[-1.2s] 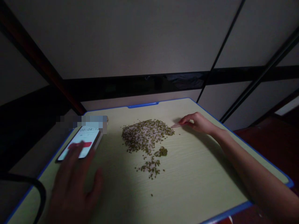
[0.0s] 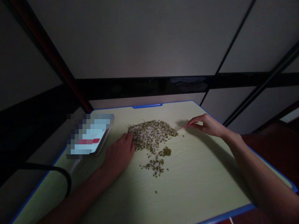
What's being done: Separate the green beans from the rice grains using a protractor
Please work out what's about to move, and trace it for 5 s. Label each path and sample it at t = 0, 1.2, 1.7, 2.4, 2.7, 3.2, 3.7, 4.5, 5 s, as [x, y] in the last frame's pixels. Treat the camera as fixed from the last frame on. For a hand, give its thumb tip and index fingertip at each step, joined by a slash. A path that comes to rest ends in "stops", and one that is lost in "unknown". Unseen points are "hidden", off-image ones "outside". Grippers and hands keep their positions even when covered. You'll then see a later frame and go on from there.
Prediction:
left hand: [131, 143]/[132, 142] [128, 133]/[122, 143] [129, 134]/[124, 145] stops
right hand: [190, 126]/[186, 128] [189, 129]/[187, 127] [187, 129]/[186, 126] [187, 126]/[185, 124] [187, 126]/[184, 123] [187, 126]/[184, 123] [187, 126]/[182, 125] [189, 129]/[185, 128] [190, 131]/[185, 131]

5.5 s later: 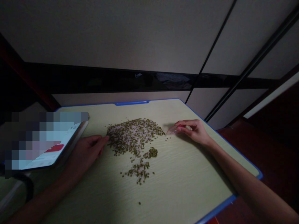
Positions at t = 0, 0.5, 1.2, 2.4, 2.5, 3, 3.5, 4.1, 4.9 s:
left hand: [109, 137]/[100, 152] [109, 136]/[101, 152] [109, 136]/[100, 151] [103, 159]/[98, 173] [104, 159]/[100, 173] [108, 161]/[102, 174] [107, 157]/[98, 172] [109, 157]/[101, 171] [110, 157]/[101, 171]

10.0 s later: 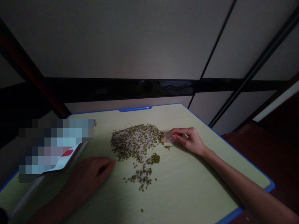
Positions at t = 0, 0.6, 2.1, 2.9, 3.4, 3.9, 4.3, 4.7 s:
clear plastic protractor: [167, 137] [168, 135] [165, 135] [167, 138] [167, 138] [165, 137] [163, 136] [160, 138]
right hand: [173, 136]/[167, 135] [174, 134]/[169, 133] [170, 135]/[166, 132] [172, 137]/[167, 136] [172, 136]/[166, 135] [170, 136]/[164, 136] [167, 136]/[162, 135] [166, 137]/[160, 137]

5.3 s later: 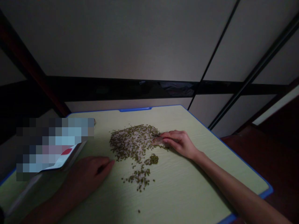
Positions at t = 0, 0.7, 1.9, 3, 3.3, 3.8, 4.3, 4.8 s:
clear plastic protractor: [158, 141] [159, 144] [157, 146] [153, 148] [151, 149] [151, 151] [155, 152] [157, 155]
right hand: [164, 140]/[158, 138] [166, 142]/[159, 141] [163, 144]/[156, 144] [157, 148]/[151, 145] [157, 149]/[151, 146] [158, 153]/[152, 153] [162, 152]/[158, 154] [165, 155]/[161, 156]

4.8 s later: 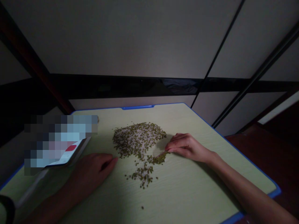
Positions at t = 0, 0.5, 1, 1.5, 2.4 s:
clear plastic protractor: [160, 152] [166, 161] [179, 158] [171, 191] [167, 197]
small cluster of green mung beans: [161, 159] [164, 165] [177, 166] hidden hidden
right hand: [168, 153]/[164, 154] [170, 157]/[167, 164] [177, 152]/[182, 163] [174, 181]/[183, 201] [169, 190]/[177, 207]

